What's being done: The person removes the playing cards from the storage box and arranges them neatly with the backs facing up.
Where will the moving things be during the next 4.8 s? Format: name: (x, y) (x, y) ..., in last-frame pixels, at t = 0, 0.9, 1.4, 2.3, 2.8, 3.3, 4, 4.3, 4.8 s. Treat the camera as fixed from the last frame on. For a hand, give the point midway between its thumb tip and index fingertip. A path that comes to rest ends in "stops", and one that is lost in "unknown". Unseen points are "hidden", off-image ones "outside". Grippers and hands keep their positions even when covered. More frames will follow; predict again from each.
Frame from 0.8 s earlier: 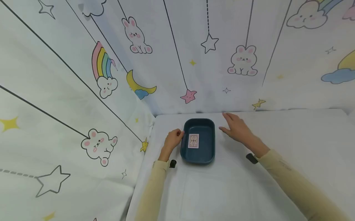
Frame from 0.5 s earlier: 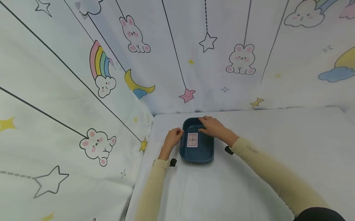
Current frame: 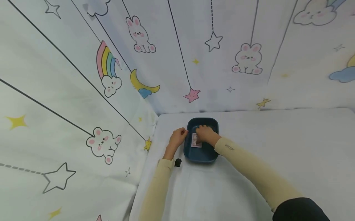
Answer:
red-backed playing card: (196, 140) (196, 139) (198, 134) (226, 134) (233, 140) stops
right hand: (198, 138) (200, 133) (202, 129) (230, 128) (237, 136) (237, 138) (237, 137) (236, 134) (213, 129)

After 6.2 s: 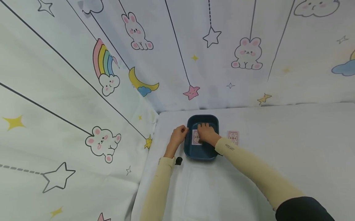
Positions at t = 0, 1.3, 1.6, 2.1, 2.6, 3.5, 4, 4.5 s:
red-backed playing card: (196, 138) (213, 129) (224, 130) (242, 136) (248, 138) stops
right hand: (200, 134) (218, 123) (229, 124) (246, 130) (251, 132) (251, 132) (244, 127) (223, 125)

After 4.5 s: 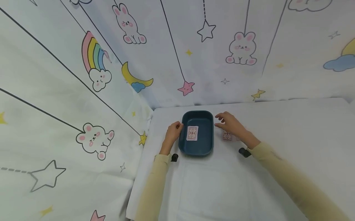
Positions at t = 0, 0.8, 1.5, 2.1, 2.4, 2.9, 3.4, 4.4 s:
red-backed playing card: (192, 133) (192, 133) (191, 133) (191, 131) (193, 130) (199, 127) (209, 126) (233, 126)
right hand: (217, 122) (191, 128) (194, 131) (195, 127) (196, 124) (202, 121) (212, 120) (237, 120)

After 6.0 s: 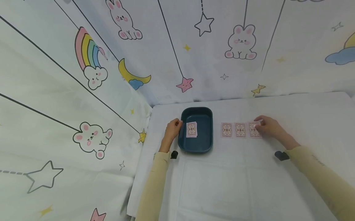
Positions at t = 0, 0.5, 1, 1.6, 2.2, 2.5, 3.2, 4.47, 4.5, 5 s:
red-backed playing card: (192, 129) (192, 129) (192, 129) (192, 129) (192, 129) (192, 129) (190, 129) (195, 126) (196, 126) (208, 122)
right hand: (257, 124) (257, 125) (251, 119) (220, 115) (194, 119) (193, 121) (195, 127) (199, 120) (199, 120) (213, 115)

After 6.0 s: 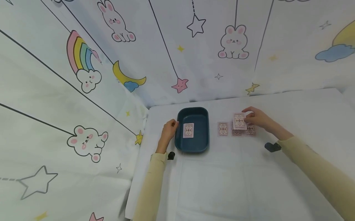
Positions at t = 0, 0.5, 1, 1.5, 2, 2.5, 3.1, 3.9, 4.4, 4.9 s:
red-backed playing card: (240, 122) (251, 124) (265, 127) (263, 127) stops
right hand: (245, 116) (256, 119) (269, 121) (268, 122) (268, 121) (256, 115) (234, 112) (199, 112) (187, 119) (188, 126)

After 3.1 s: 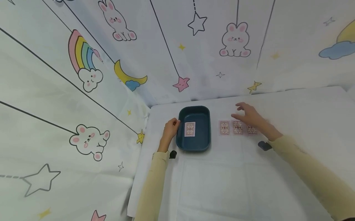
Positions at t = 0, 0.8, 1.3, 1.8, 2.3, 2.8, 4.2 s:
red-backed playing card: (190, 129) (190, 129) (190, 129) (188, 129) (188, 128) (188, 126) (213, 120)
right hand: (236, 110) (200, 111) (188, 118) (189, 125) (190, 125) (191, 120) (216, 114)

